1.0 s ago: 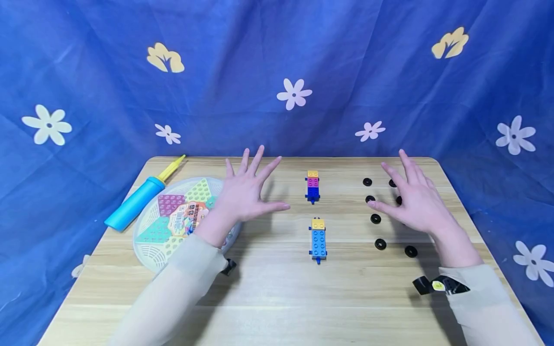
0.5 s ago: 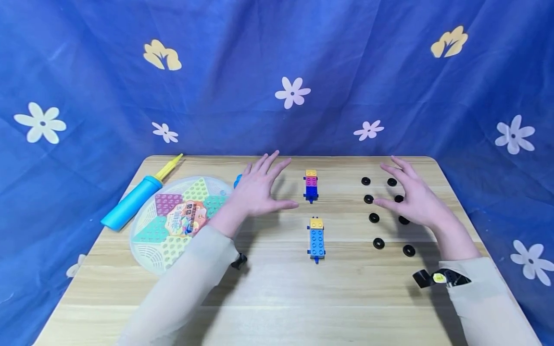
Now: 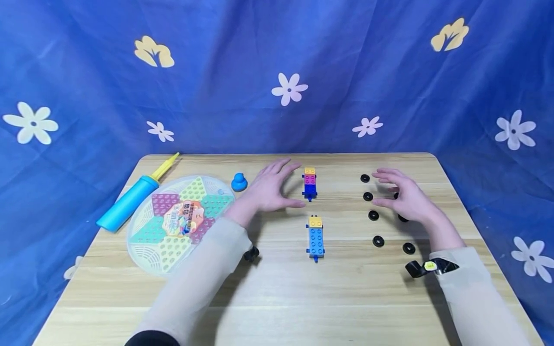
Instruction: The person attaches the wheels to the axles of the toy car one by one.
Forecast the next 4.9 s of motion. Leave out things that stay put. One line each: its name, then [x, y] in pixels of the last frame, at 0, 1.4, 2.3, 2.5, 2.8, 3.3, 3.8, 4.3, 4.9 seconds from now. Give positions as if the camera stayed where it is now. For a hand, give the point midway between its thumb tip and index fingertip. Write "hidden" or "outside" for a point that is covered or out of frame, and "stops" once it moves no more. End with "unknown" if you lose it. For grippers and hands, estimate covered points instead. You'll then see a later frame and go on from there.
black toy wheel: [368, 196] [369, 194] [363, 184] [358, 184] [347, 188] [329, 196] [322, 203] stops
left hand: [289, 182] [301, 182] [297, 181] [295, 181] [292, 185] [295, 193] [297, 196] stops
right hand: [358, 188] [351, 195] [346, 186] [342, 186] [332, 190] [317, 197] [309, 204] stops

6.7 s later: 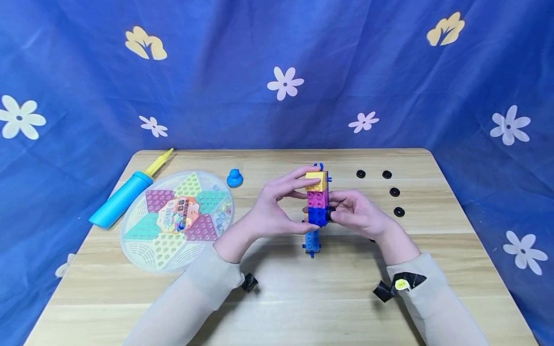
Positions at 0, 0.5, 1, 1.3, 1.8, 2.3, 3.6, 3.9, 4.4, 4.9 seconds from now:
yellow, pink and dark blue block toy car: [318, 199] [320, 192] [315, 184] [314, 181] [305, 183] [300, 187] [300, 191] [300, 192] [304, 192] [306, 193]
black toy wheel: [331, 213] [331, 208] [323, 202] [320, 200] [312, 202] [308, 206] [306, 210] [307, 211] [310, 212] [313, 214]
black toy wheel: [361, 174] [361, 174] [361, 174] [361, 174] [361, 174] [361, 174] [357, 167] [351, 169] [339, 176] [326, 185]
left hand: [305, 205] [301, 193] [301, 174] [303, 172] [295, 174] [292, 179] [291, 182] [291, 183] [294, 184] [298, 185]
right hand: [307, 209] [308, 201] [305, 197] [304, 196] [319, 188] [345, 174] [343, 167] [337, 169] [323, 176] [310, 185]

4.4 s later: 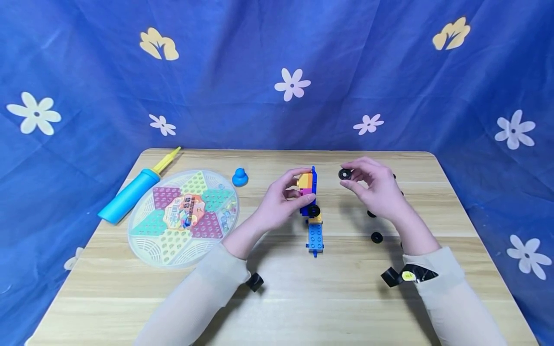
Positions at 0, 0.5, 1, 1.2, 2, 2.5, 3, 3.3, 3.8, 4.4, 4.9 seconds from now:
yellow, pink and dark blue block toy car: [308, 191] [311, 193] [311, 194] [311, 195] [312, 194] [310, 193] [309, 191] [310, 195] [312, 199] [318, 185] [315, 183]
black toy wheel: [345, 174] [331, 182] [320, 183] [320, 183] [321, 181] [323, 186] [323, 196] hidden hidden hidden hidden
left hand: [299, 183] [302, 185] [304, 186] [304, 187] [305, 186] [299, 187] [298, 191] [298, 194] [299, 198] [291, 183] [290, 173]
right hand: [328, 176] [314, 184] [304, 186] [304, 187] [305, 185] [307, 190] [309, 188] [306, 193] [304, 201] [313, 199] [310, 197]

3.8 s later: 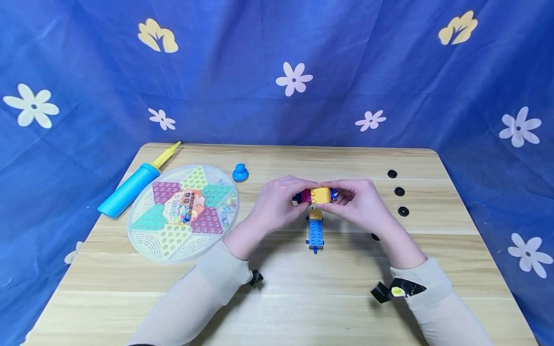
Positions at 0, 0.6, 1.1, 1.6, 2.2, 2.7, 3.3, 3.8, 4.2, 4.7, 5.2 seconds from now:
yellow, pink and dark blue block toy car: [313, 195] [319, 182] [316, 180] [311, 177] [301, 180] [301, 181] [301, 183] [302, 183] [304, 182] stops
black toy wheel: hidden hidden hidden hidden hidden [400, 192] [398, 188] [380, 175] [359, 177] [332, 191] [317, 198]
left hand: [300, 194] [293, 179] [291, 169] [293, 166] [283, 168] [284, 169] [287, 171] [290, 172] [293, 171] stops
right hand: [305, 197] [314, 195] [311, 193] [307, 195] [340, 188] [376, 185] [380, 183] [363, 173] [342, 178] [314, 193] [299, 200]

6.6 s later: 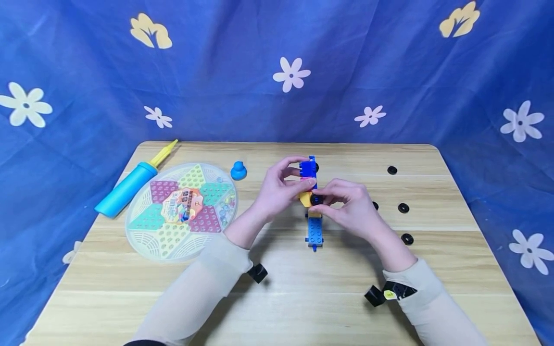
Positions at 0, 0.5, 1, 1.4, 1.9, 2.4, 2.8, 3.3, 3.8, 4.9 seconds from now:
yellow, pink and dark blue block toy car: [308, 182] [302, 182] [299, 184] [299, 185] [298, 187] [299, 188] [302, 189] [302, 189] [305, 191] [306, 195]
black toy wheel: [317, 167] [310, 167] [306, 169] [307, 171] [305, 173] [307, 173] [310, 175] [311, 175] hidden hidden
black toy wheel: [317, 200] [310, 199] [306, 201] [306, 202] [305, 205] [305, 205] [308, 207] [307, 208] [310, 209] [311, 214]
black toy wheel: [392, 170] [392, 170] [392, 170] [392, 170] [389, 175] [383, 171] [363, 169] [331, 177] [313, 183] [310, 189]
left hand: [297, 170] [291, 170] [287, 172] [287, 173] [286, 176] [287, 176] [291, 177] [292, 178] [294, 179] [297, 188]
right hand: [298, 203] [318, 192] [358, 173] [376, 170] [372, 172] [367, 168] [346, 166] [316, 174] [299, 181] [296, 189]

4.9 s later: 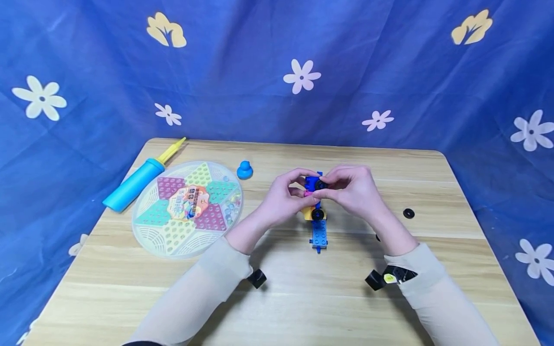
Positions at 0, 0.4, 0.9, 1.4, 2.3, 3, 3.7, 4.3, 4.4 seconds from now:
yellow, pink and dark blue block toy car: [313, 195] [312, 193] [310, 191] [311, 193] [313, 194] [321, 184] [314, 163] [316, 156] [315, 156]
black toy wheel: [318, 214] [315, 213] [311, 210] [306, 213] hidden hidden [302, 175] [304, 166] [304, 166]
black toy wheel: [321, 185] [319, 183] [318, 180] [322, 197] hidden [333, 195] [324, 174] [324, 166] [324, 166]
left hand: [304, 188] [302, 185] [301, 180] [303, 191] [304, 196] [297, 182] [291, 162] [292, 152] [293, 152]
right hand: [303, 189] [301, 186] [309, 183] [310, 184] [306, 196] [320, 185] [312, 165] [311, 156] [312, 156]

